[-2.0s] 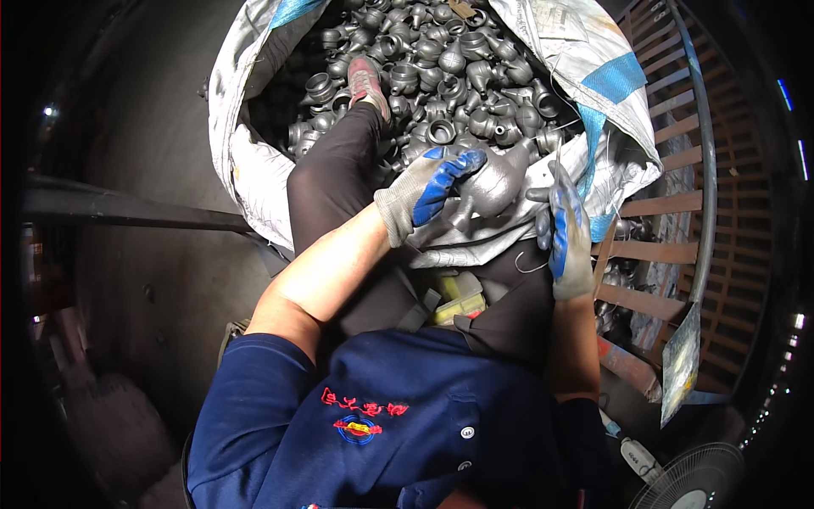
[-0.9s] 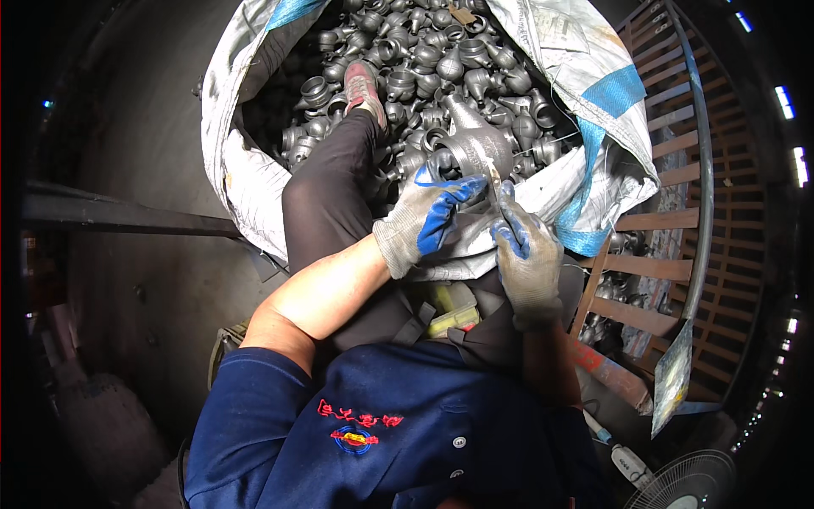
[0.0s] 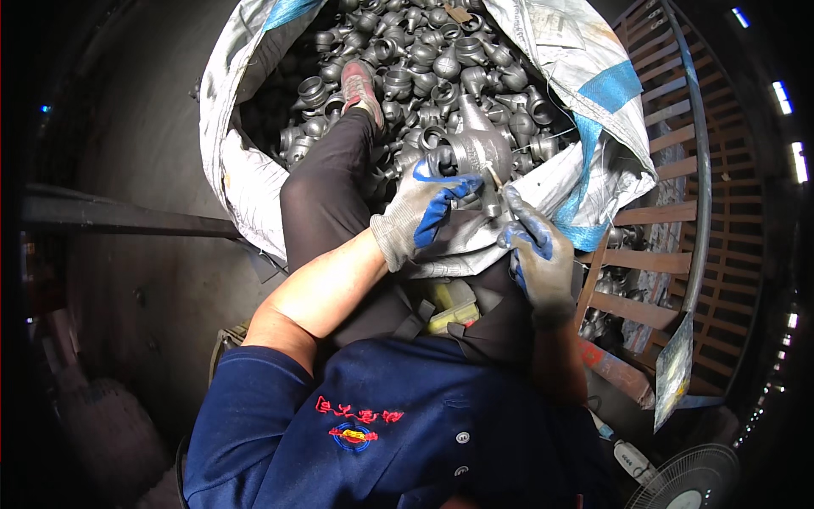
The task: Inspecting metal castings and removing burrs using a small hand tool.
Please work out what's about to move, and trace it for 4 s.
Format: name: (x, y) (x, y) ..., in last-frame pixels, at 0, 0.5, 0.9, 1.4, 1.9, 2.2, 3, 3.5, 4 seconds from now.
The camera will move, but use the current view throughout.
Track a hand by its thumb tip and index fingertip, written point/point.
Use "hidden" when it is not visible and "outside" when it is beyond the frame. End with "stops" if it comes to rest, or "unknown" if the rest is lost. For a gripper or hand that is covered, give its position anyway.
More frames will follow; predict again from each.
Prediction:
grey metal casting: (480, 151) (480, 165) (473, 149) (471, 144) (476, 145) (477, 145) (475, 149) (475, 148) (465, 164)
thin metal hand tool: (501, 191) (515, 214) (501, 186) (493, 190) (506, 179) (505, 180) (499, 182) (504, 183) hidden
left hand: (479, 180)/(484, 158) (468, 195)/(476, 184) (479, 210)/(482, 196) (464, 200)/(485, 179) (473, 194)/(481, 158) (463, 193)/(478, 164) (460, 191)/(482, 171) (474, 193)/(481, 158) (462, 175)/(463, 163)
right hand: (510, 236)/(511, 201) (509, 243)/(512, 209) (504, 229)/(511, 197) (503, 222)/(501, 200) (518, 214)/(511, 183) (519, 215)/(520, 179) (518, 224)/(508, 195) (515, 223)/(514, 201) (522, 241)/(530, 213)

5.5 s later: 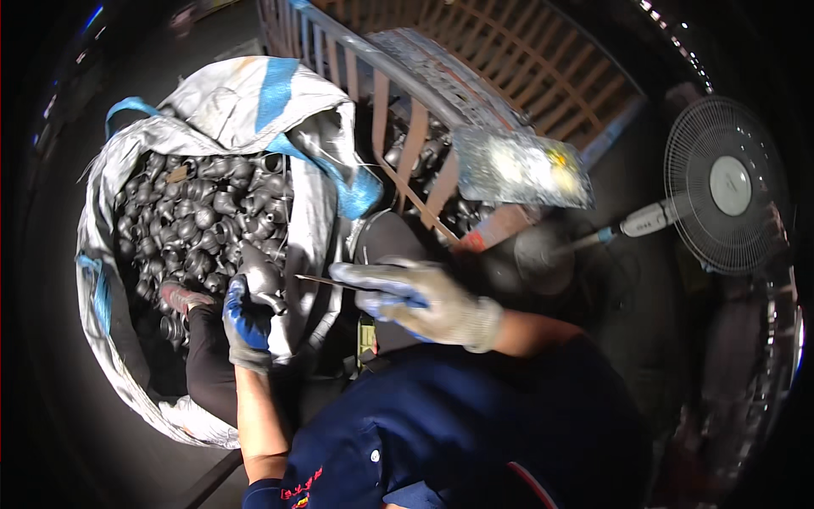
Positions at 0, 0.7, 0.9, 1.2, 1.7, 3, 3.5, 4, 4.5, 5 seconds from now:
grey metal casting: (261, 277) (263, 275) (265, 276) (265, 275) (272, 277) (270, 297) (267, 296) (259, 302) (259, 302) (266, 297)
thin metal hand tool: (326, 281) (574, 205) (554, 200) (547, 199) hidden (275, 234) (280, 283) stops
left hand: (239, 281)/(252, 271) (256, 292)/(260, 282) (253, 291)/(260, 291) (252, 291)/(258, 286) (273, 304)/(275, 298) (233, 301)/(263, 270) (230, 303)/(255, 273) (226, 315)/(256, 275) (232, 316)/(250, 279) (232, 304)/(249, 279)
right hand: (371, 310)/(343, 272) (593, 220)/(586, 197) (571, 214)/(562, 191) (564, 213)/(554, 193) (515, 246)/(499, 251) (277, 271)/(264, 237) (319, 294)/(292, 279) (318, 290)/(292, 278) (313, 289)/(286, 277) (308, 293)/(285, 280)

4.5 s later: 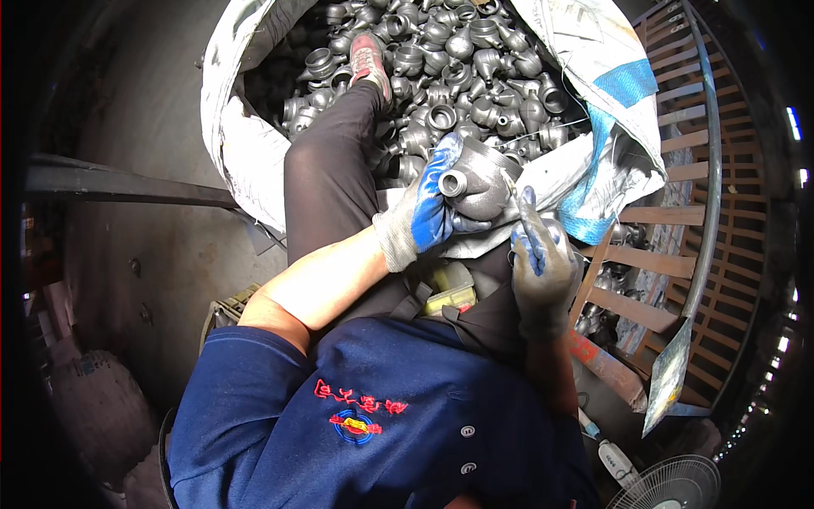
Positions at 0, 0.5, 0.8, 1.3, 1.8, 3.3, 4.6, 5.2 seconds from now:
grey metal casting: (481, 182) (481, 182) (480, 182) (481, 183) (480, 183) (480, 185) (481, 188) (486, 205)
thin metal hand tool: (514, 195) (514, 194) (510, 192) (509, 193) (508, 199) (507, 205) (505, 216) (551, 210)
left hand: (459, 161)/(489, 153) (451, 143)/(486, 151) (451, 150)/(483, 157) (453, 157)/(469, 148) (453, 145)/(492, 159) (457, 176)/(469, 152) (471, 191)/(474, 149) (476, 206)/(492, 168)
right hand: (525, 240)/(526, 206) (520, 237)/(526, 207) (523, 238)/(524, 214) (524, 236)/(525, 208) (529, 241)/(526, 213) (533, 245)/(526, 213) (528, 252)/(529, 218) (513, 221)/(519, 196)

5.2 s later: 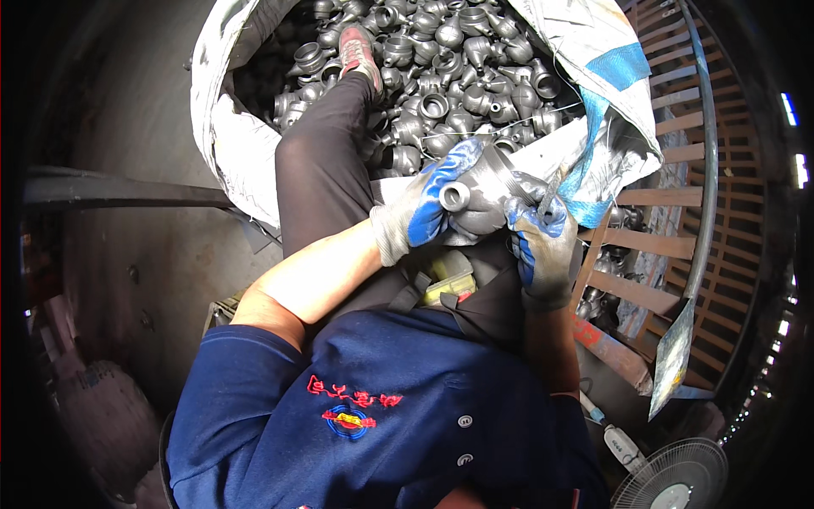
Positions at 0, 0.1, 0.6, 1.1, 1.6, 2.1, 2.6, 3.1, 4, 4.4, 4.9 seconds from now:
grey metal casting: (483, 190) (486, 190) (485, 185) (486, 183) (484, 179) (484, 180) (481, 182) (481, 184) (474, 179) (477, 176) (475, 171)
thin metal hand tool: (549, 193) (549, 191) (528, 185) (530, 185) (541, 181) (548, 183) (552, 187) (540, 190) (501, 196) (559, 207) (565, 216)
left hand: (474, 191)/(489, 152) (477, 214)/(487, 155) (484, 170)/(485, 144) (488, 233)/(489, 158) (479, 218)/(478, 147) (481, 209)/(475, 145) (482, 202)/(486, 145) (465, 151)/(492, 147) (465, 161)/(477, 145) (471, 151)/(487, 144) (444, 132)/(486, 151)
right hand: (512, 206)/(517, 180) (511, 206)/(516, 183) (496, 205)/(502, 192) (493, 200)/(503, 178) (503, 197)/(514, 166) (503, 191)/(511, 156) (507, 201)/(518, 160) (506, 201)/(521, 155) (499, 206)/(498, 162) (519, 216)/(517, 184) (536, 214)/(535, 180)

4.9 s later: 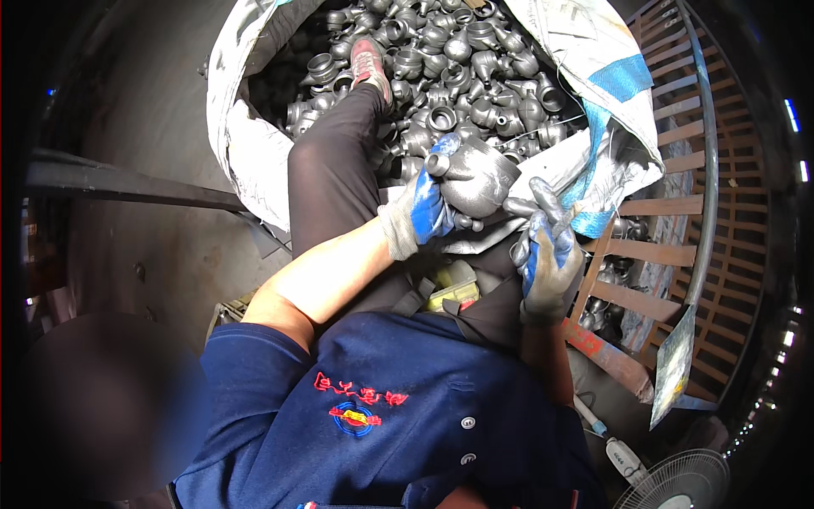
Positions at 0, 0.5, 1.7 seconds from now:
grey metal casting: (477, 179) (479, 183) (508, 217)
thin metal hand tool: (563, 221) (534, 214) (587, 220)
left hand: (448, 141)/(488, 160) (461, 146)/(492, 153) (489, 191)/(498, 168)
right hand: (535, 220)/(535, 187) (519, 220)/(529, 181) (556, 218)/(551, 193)

